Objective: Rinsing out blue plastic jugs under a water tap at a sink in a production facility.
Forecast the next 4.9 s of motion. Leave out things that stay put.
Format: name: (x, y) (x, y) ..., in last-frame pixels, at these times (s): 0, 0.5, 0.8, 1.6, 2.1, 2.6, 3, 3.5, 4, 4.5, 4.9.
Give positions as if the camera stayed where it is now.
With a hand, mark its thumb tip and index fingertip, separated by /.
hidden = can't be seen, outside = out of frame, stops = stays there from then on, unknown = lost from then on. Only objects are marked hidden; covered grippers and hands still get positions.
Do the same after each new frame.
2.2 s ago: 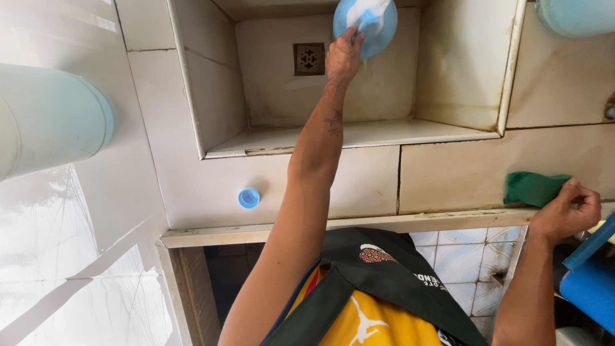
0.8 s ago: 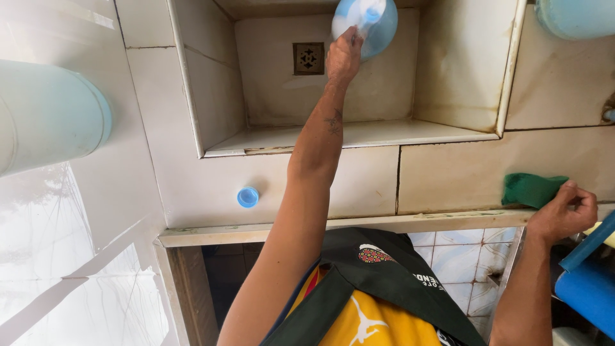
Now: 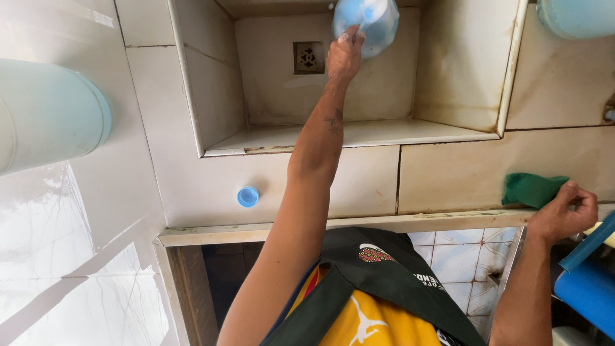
left hand: (360, 34)/(359, 26) (360, 34)/(358, 26) (361, 33)/(358, 25) (362, 34)/(359, 26) (361, 33)/(359, 27) (361, 34)/(360, 29) (361, 34)/(361, 30) (361, 35)/(358, 26) (362, 36)/(361, 27) (384, 29)/(380, 30) (387, 16)/(368, 36)
right hand: (575, 182)/(566, 187) (574, 183)/(566, 188) (575, 183)/(566, 188) (575, 183)/(567, 188) (574, 182)/(566, 188) (575, 183)/(566, 188) (574, 184)/(566, 188) (574, 184)/(565, 189) (574, 184)/(564, 190) (568, 192)/(563, 194) (562, 198)/(554, 204)

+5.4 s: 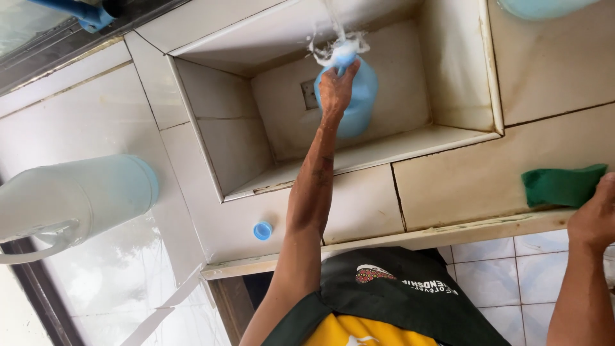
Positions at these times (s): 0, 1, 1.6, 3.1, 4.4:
blue plastic jug: (349, 93) (352, 78) (350, 68) (335, 53) (336, 61)
left hand: (356, 62)/(338, 84) (353, 52)/(332, 73) (353, 46)/(327, 70) (338, 25)/(300, 53) (340, 22)/(307, 55)
right hand: (611, 172)/outside outside/(613, 184) outside/(614, 177) (607, 173)/outside (594, 176)/(585, 186)

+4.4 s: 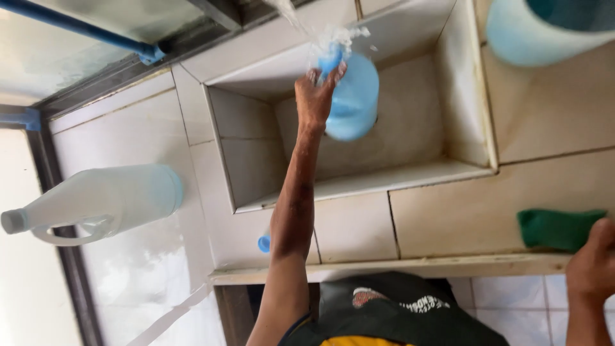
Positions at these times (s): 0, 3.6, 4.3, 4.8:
blue plastic jug: (348, 94) (116, 325) stops
small blue bottle cap: (264, 244) hidden hidden (213, 287)
left hand: (342, 66)/(314, 91) (387, 55)/(369, 40) outside (207, 298)/(202, 294)
right hand: (612, 223)/(604, 232) (368, 93)/(368, 105) (388, 122)/(401, 115) (408, 79)/(415, 91)

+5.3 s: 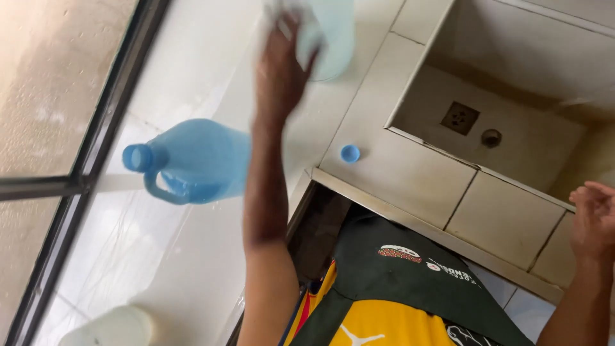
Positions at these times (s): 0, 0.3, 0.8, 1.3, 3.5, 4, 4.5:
translucent whitish plastic jug: (327, 38) (367, 17) outside outside hidden (579, 119) (563, 112)
left hand: (317, 45)/(297, 14) outside outside outside (486, 135)/(493, 124) (571, 113)/(558, 105) (537, 110)/(530, 113)
right hand: (585, 187)/(588, 183) (550, 192)/(555, 185) outside outside unknown

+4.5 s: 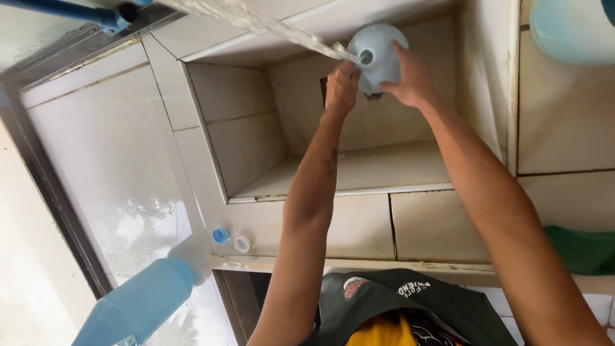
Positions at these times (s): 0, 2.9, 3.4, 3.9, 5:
translucent whitish plastic jug: (378, 58) hidden (374, 70) stops
left hand: (356, 71)/(351, 79) (291, 243)/(286, 239) (282, 247)/(285, 244) (292, 245)/(295, 240) (289, 246)/(292, 242)

